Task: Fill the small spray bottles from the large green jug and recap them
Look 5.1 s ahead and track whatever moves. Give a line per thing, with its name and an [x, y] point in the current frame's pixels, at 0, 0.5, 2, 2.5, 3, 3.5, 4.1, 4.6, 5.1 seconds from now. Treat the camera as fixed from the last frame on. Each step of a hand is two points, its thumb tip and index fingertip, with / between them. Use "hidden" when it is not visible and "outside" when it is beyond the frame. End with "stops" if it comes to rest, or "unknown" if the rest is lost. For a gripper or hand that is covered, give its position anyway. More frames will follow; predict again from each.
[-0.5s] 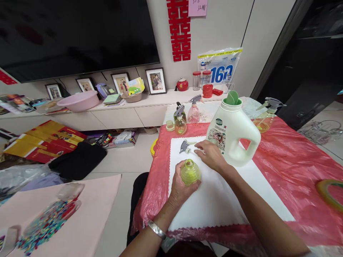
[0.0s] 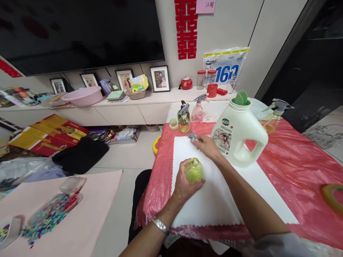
grey trigger spray head: [193, 136] [239, 102] [196, 154] [198, 154] [198, 155] [200, 157] [199, 162] [192, 159] [194, 155]
right hand: [190, 138]/[194, 141] [234, 120]/[230, 119] [194, 164]/[192, 158] [190, 165]/[192, 160] [195, 165]/[191, 159] [194, 166]/[191, 162] [194, 169]/[192, 157] [195, 169]/[191, 157] [192, 169]/[192, 157]

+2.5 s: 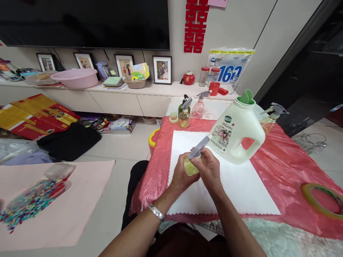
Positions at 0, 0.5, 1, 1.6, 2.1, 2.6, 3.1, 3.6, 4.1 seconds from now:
grey trigger spray head: [199, 148] [199, 148] [200, 151] [200, 155] [193, 152] [195, 148] [196, 147] [197, 148] [201, 147]
right hand: [191, 157]/[192, 153] [197, 157]/[191, 152] [194, 159]/[190, 155] [194, 161]/[192, 151] [196, 161]/[191, 150] [193, 161]/[193, 150] [189, 159]/[193, 153] [190, 157]/[190, 152] [185, 166]/[194, 151]

